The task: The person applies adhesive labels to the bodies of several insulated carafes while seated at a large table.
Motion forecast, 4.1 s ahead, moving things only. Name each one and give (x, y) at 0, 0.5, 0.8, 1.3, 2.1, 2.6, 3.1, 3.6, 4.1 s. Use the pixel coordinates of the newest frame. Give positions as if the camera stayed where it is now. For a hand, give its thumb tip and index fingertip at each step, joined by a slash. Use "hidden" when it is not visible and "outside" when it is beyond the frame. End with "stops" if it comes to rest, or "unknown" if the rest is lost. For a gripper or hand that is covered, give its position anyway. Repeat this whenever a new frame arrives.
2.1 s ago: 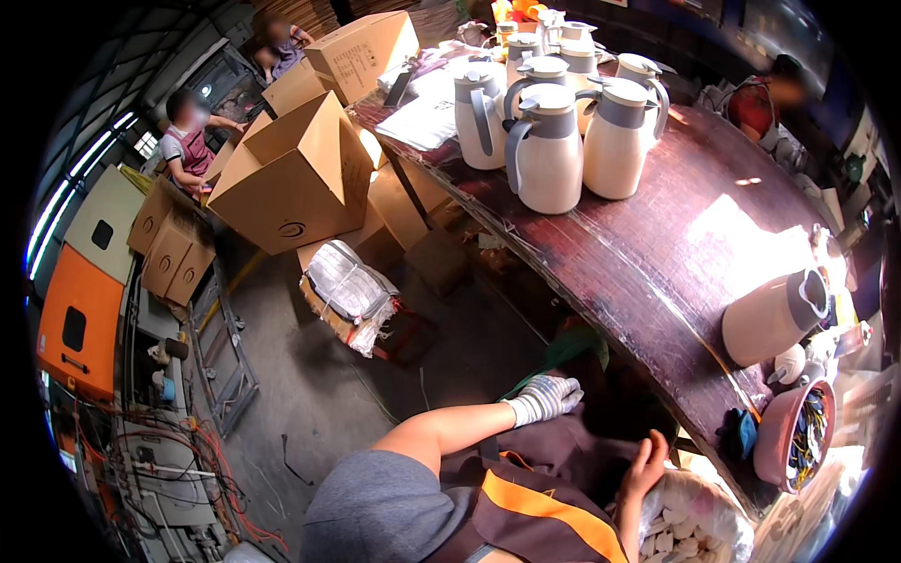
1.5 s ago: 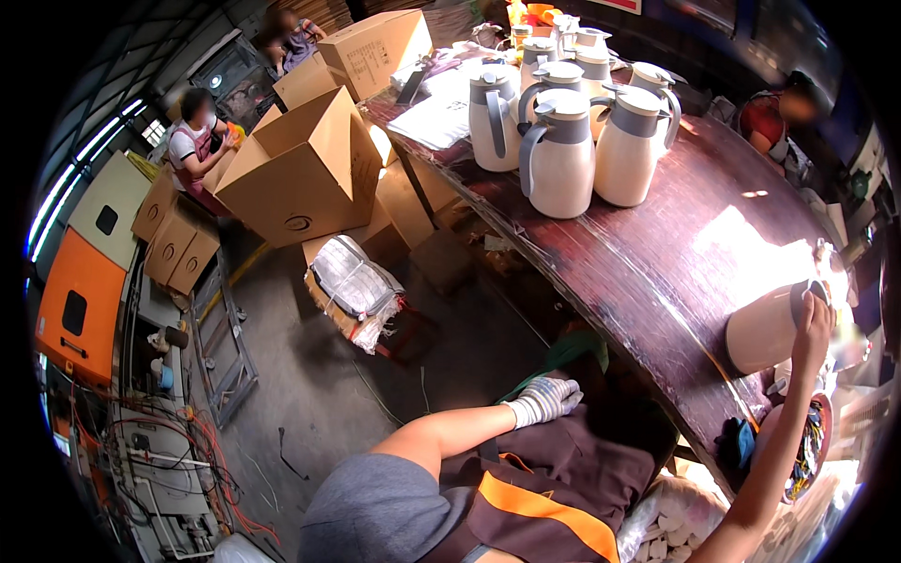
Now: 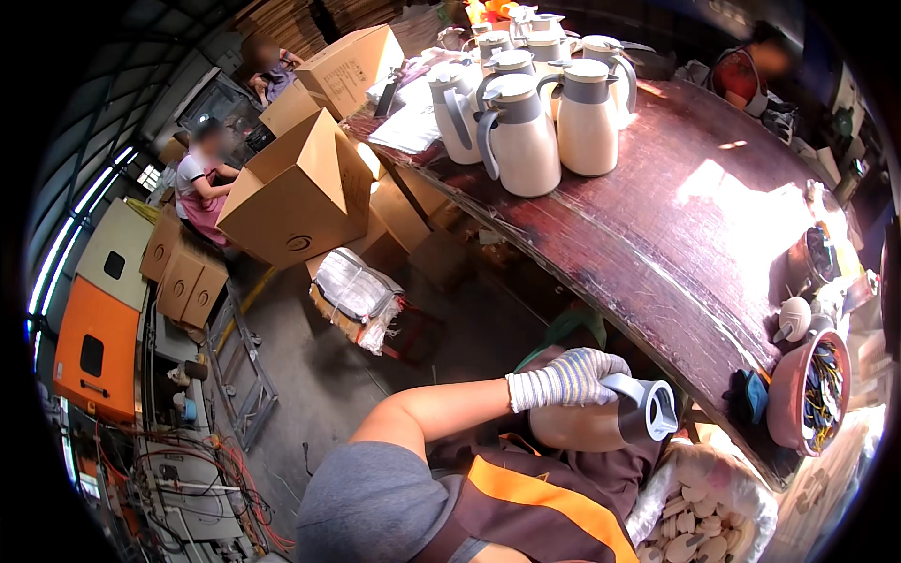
cream carafe with gray handle: (598, 418) (597, 417) (599, 416) (594, 419) (608, 423) (608, 436) (572, 434) (605, 420) (573, 429)
white carafe lid: hidden hidden hidden (696, 427) (663, 417) (660, 425) (603, 468) (661, 417) (625, 439)
left hand: (610, 401)/(624, 383) (605, 402)/(620, 384) (601, 400)/(617, 385) (598, 408)/(616, 389) (598, 421)/(616, 394) (605, 439)/(627, 412) (590, 405)/(618, 391) (614, 450)/(636, 417) (589, 404)/(608, 391)
right hand: (649, 514)/(658, 515) (648, 510)/(661, 509) (660, 513)/(675, 509) (688, 443)/(738, 413) (686, 401)/(686, 385) (634, 440)/(674, 400) (588, 484)/(602, 440) (645, 418)/(673, 391) (605, 464)/(618, 416)

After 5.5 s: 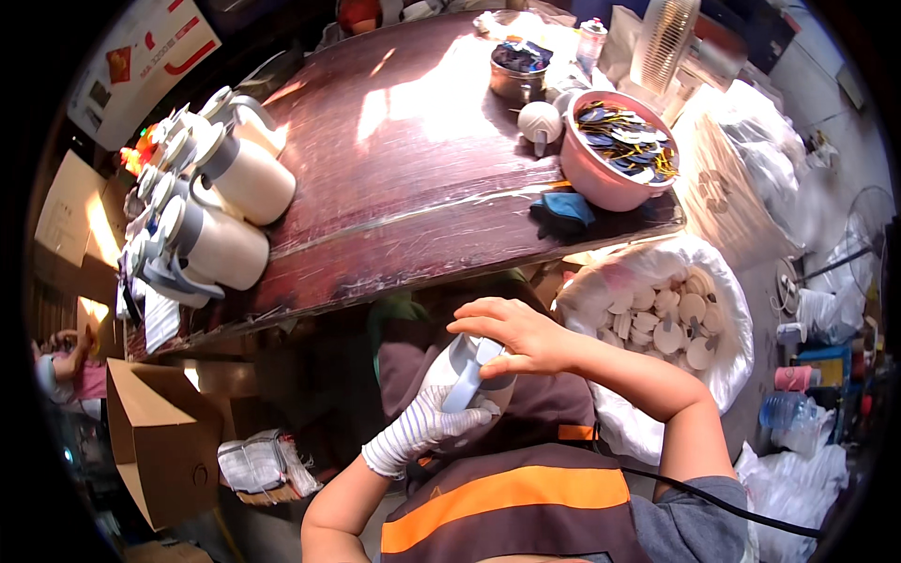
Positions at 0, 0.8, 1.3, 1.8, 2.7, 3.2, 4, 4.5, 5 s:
cream carafe with gray handle: (462, 387) (462, 338) (453, 339) (454, 337) (453, 338) (451, 337) (451, 339) (443, 361) (435, 377)
white carafe lid: (479, 342) (440, 254) (425, 262) (425, 266) (427, 265) (426, 265) (422, 269) (414, 291) (404, 314)
round tag with gold string: hidden hidden (585, 192) (458, 327) (425, 330) (405, 325) (433, 311) (466, 350) (454, 383)
left hand: (486, 427)/(485, 389) (462, 325)/(467, 324) (412, 323)/(445, 325) (434, 333)/(437, 325) (440, 344)/(441, 333) (408, 333)/(414, 327) (455, 335)/(437, 301) (405, 347)/(388, 325) (404, 354)/(387, 342)
right hand: (482, 378)/(458, 325) (624, 110)/(622, 105) (592, 197)/(575, 192) (465, 329)/(463, 320) (461, 349)/(457, 353) (511, 299)/(497, 307) (455, 312)/(438, 290) (479, 332)/(475, 336) (473, 378)/(474, 375)

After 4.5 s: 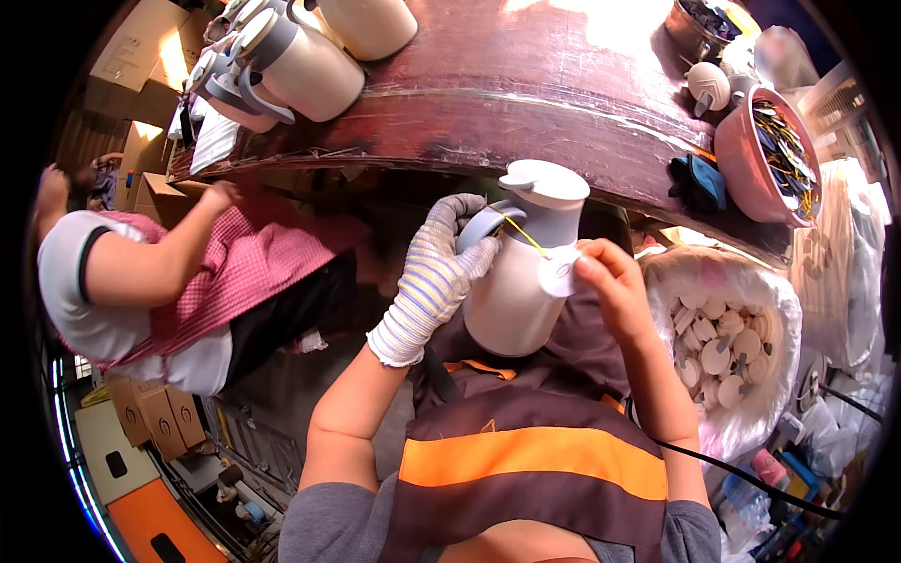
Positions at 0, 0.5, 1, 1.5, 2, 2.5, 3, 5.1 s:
cream carafe with gray handle: (524, 270) (508, 284) (489, 281) (359, 68) (377, 23) stops
cream carafe with gray handle: hidden outside outside outside outside (496, 276) (544, 285) (523, 315)
white carafe lid: (546, 182) (524, 202) (484, 200) (305, 14) outside stops
round tag with gold string: (560, 272) (535, 303) (498, 266) (388, 113) (320, 29) stops
left hand: (497, 239)/(485, 206) (493, 247)/(476, 225) (442, 250)/(428, 215) (315, 53)/(292, 55) (335, 78)/(330, 70) (503, 178)/(507, 141) (537, 258)/(539, 237) (524, 280)/(544, 249)
right hand: (583, 259)/(574, 261) (557, 307)/(558, 304) (586, 298)/(583, 298) (587, 253)/(581, 244) outside (605, 294)/(610, 290) (651, 345)/(659, 340) (581, 348)/(570, 273)

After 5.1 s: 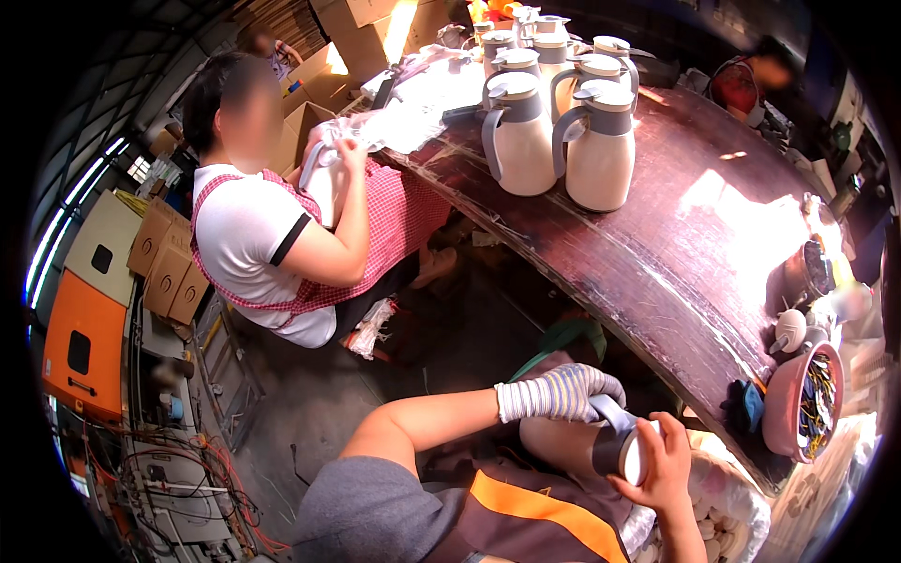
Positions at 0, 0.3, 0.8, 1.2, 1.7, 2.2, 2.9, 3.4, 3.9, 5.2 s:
cream carafe with gray handle: (577, 441) (568, 446) (580, 435) (559, 443) (602, 433) (633, 398) (633, 404) (628, 401) (616, 399) (622, 396)
white carafe lid: (635, 459) (602, 480) (646, 440) (608, 473) (655, 436) (679, 339) (679, 343) (674, 341) (663, 342) (666, 340)
round tag with gold string: hidden hidden hidden hidden hidden hidden hidden (851, 377) (624, 397) (642, 386)
left hand: (595, 416)/(622, 402) (626, 413)/(640, 400) (610, 415)/(626, 401) (596, 416)/(611, 407) (611, 486)/(626, 474) (642, 404)/(649, 394) (641, 399)/(641, 396) (635, 400)/(634, 400) (614, 393)/(618, 381) (624, 410)/(637, 376)
right hand: (608, 483)/(637, 427) (590, 501)/(601, 455) (622, 471)/(650, 416) (582, 514)/(598, 457) (635, 440)/(651, 398) (754, 406)/(761, 394) (823, 370)/(824, 364) (851, 388)/(850, 386) (639, 400)/(639, 398) (646, 389)/(661, 367)

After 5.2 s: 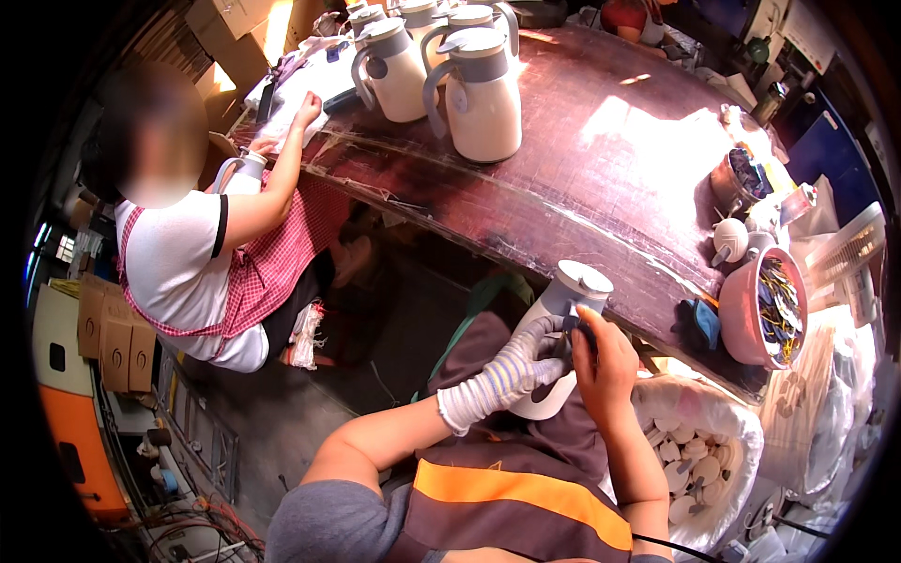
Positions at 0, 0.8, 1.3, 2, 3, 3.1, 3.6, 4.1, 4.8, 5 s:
cream carafe with gray handle: (556, 345) (518, 370) (506, 372) (372, 151) (230, 176) stops
white carafe lid: (584, 277) (548, 313) (530, 310) (340, 99) (355, 65) (355, 65) (355, 65) hidden hidden hidden
round tag with gold string: (574, 329) (580, 374) (566, 394) (357, 163) (351, 110) hidden hidden hidden hidden hidden
left hand: (561, 359)/(565, 320) (515, 344)/(509, 318) (500, 343)/(490, 317) (342, 134)/(323, 129) (519, 211)/(514, 204) (520, 210)/(517, 204) (528, 211)/(523, 208) (522, 204)/(516, 202) stops
right hand: (579, 333)/(586, 307) (587, 371)/(581, 365) (573, 394)/(565, 388) (594, 390)/(591, 381) (638, 267)/(640, 260) (642, 268)/(644, 261) (647, 272)/(649, 263) (639, 264)/(645, 253) stops

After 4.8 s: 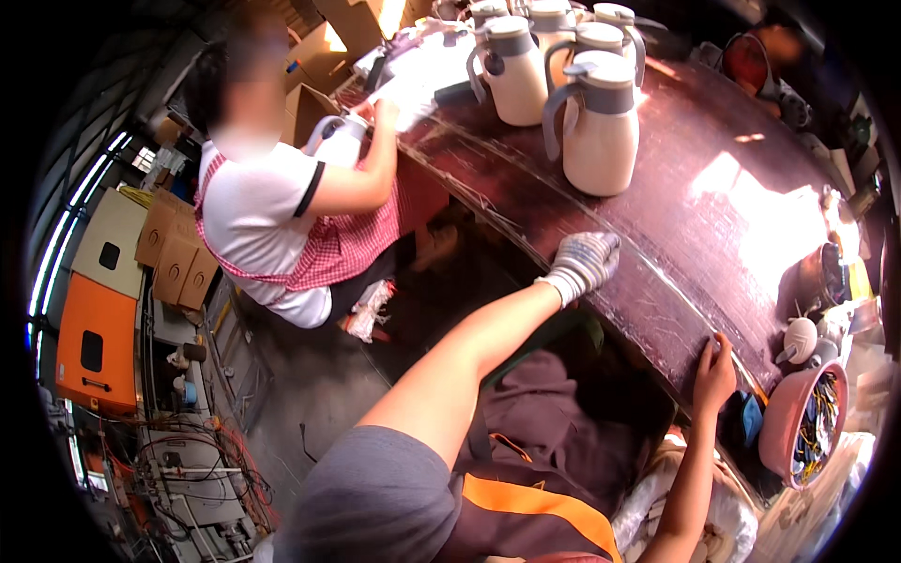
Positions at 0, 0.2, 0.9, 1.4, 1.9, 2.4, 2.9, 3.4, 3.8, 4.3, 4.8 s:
cream carafe with gray handle: hidden hidden hidden hidden (763, 163) (762, 169) (724, 313) (609, 421) (611, 437) (610, 440) (583, 438)
white carafe lid: hidden hidden hidden hidden hidden hidden hidden hidden hidden (674, 511) (627, 458)
left hand: (616, 252)/(612, 249) (612, 255)/(610, 251) (615, 252)/(614, 246) (620, 253)/(617, 249) (614, 258)/(613, 250) (613, 265)/(615, 258) (625, 262)/(630, 237) (588, 380)/(590, 371) (593, 422)/(602, 406) (593, 436)/(605, 415) (579, 445)/(594, 425)
right hand: (711, 346)/(718, 336) (710, 347)/(715, 339) (712, 349)/(717, 339) (713, 351)/(721, 341) (722, 328)/(734, 312) (757, 142)/(775, 113) (759, 349)/(789, 345) (669, 507)/(673, 504) (670, 493)/(682, 486) (672, 515)/(686, 494) (611, 468)/(645, 419)

